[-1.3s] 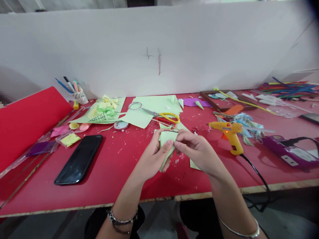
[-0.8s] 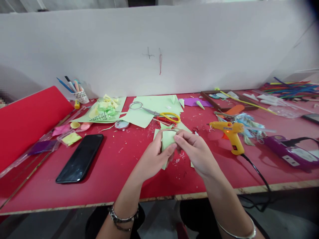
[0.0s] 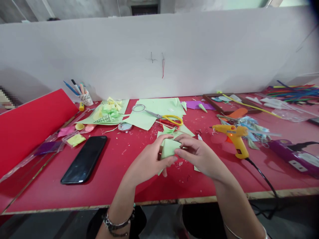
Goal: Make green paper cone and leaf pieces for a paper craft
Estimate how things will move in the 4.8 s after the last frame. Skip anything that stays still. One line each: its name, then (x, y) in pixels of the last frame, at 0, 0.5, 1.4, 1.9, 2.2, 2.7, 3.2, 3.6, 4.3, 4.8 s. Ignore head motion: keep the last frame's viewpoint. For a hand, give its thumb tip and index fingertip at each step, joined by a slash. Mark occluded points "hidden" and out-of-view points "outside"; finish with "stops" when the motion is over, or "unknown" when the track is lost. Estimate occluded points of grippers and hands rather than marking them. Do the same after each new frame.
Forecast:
light green fan-shaped paper piece: (169, 148) (157, 151) (162, 174) (159, 166) (155, 172) (155, 169) (154, 159) (156, 173) (165, 179) (168, 178)
white marker with black cap: (200, 138) (200, 138) (200, 138) (200, 138) (200, 138) (204, 154) (215, 159) (219, 160) (222, 162) (224, 163)
left hand: (177, 156)/(175, 138) (155, 157)/(152, 132) (156, 169)/(154, 149) (172, 202)/(173, 177) (157, 191)/(167, 180) (162, 189)/(166, 180) (138, 159)/(142, 146) (143, 169)/(143, 157) (168, 200)/(163, 173) (150, 174)/(152, 170)
right hand: (174, 149)/(175, 155) (169, 150)/(170, 156) (182, 153)/(185, 154) (238, 150)/(253, 145) (230, 153)/(230, 145) (213, 156)/(201, 152) (211, 157)/(209, 153) (212, 154)/(209, 147) (214, 152)/(212, 149) (213, 151)/(209, 144)

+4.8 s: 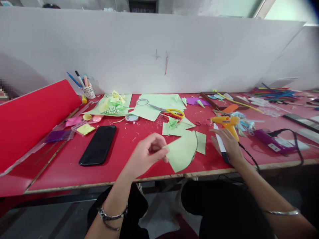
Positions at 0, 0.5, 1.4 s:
light green fan-shaped paper piece: (182, 151) (163, 147) (163, 146)
white marker with black cap: (221, 144) (223, 146) (207, 148)
left hand: (168, 148)/(167, 147) (165, 159)/(160, 160) (178, 180)/(172, 153)
right hand: (212, 136)/(209, 131) (212, 137)/(209, 128) (184, 141)/(186, 139)

